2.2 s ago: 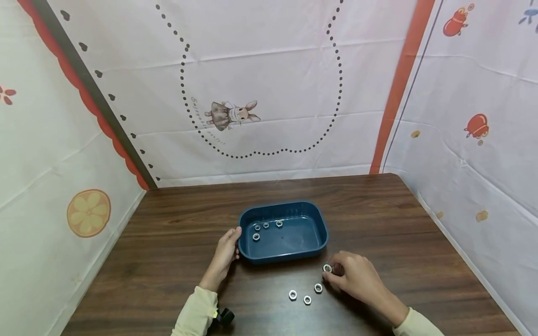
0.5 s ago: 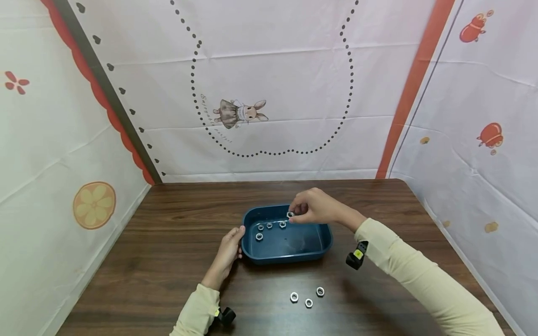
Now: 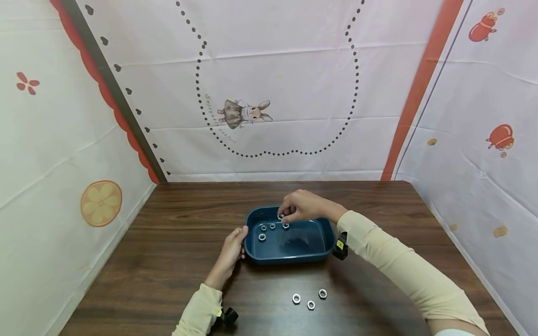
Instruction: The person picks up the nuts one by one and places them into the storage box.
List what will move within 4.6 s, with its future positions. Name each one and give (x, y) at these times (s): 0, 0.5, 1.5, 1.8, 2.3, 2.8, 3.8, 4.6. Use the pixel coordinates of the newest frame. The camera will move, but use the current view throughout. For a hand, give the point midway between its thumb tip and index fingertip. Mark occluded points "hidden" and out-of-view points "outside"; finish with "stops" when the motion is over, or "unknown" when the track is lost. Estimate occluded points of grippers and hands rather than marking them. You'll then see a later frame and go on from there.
silver hex nut: (281, 217) (275, 223) (273, 233) stops
right hand: (276, 219) (270, 226) (268, 234) (268, 229) (278, 221) (314, 277) (317, 298) (318, 295)

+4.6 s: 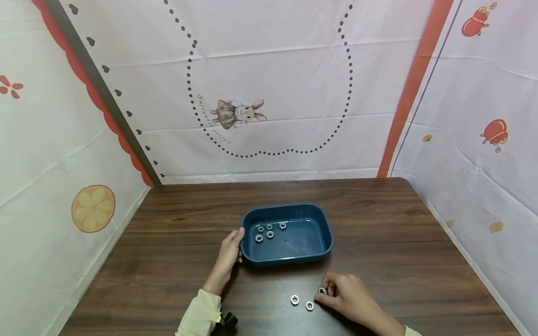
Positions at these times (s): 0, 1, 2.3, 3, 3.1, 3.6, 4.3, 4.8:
silver hex nut: (322, 291) (318, 250) (293, 223) (284, 225) (282, 228) (282, 232) stops
right hand: (317, 296) (312, 255) (287, 228) (278, 232) (277, 233) (275, 237) (276, 247) (297, 287)

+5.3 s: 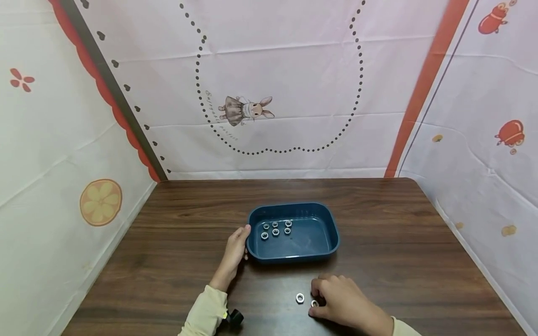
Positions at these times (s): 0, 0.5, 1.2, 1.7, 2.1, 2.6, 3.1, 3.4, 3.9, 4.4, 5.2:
silver hex nut: (314, 303) (315, 301) (316, 291) (315, 254) (302, 235) (285, 223) (272, 223) (269, 231) (267, 241) stops
right hand: (310, 310) (311, 305) (312, 295) (309, 259) (298, 240) (281, 228) (266, 227) (264, 236) (264, 246) (261, 240) (290, 287)

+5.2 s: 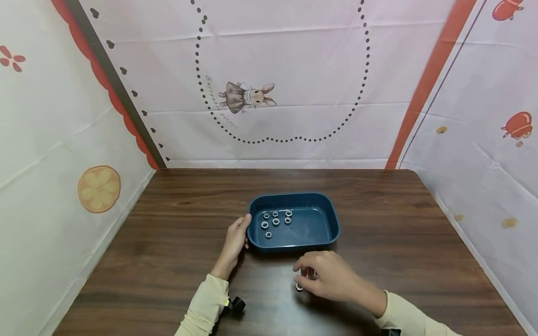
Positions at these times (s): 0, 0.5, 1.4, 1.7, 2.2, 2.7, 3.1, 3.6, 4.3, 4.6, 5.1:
silver hex nut: (299, 287) (300, 286) (302, 284) (304, 283) (307, 266) (302, 224) (290, 217) (287, 217) (278, 231) stops
right hand: (291, 277) (297, 291) (296, 290) (298, 288) (300, 271) (295, 229) (285, 222) (281, 223) (274, 236) (270, 230) (294, 212)

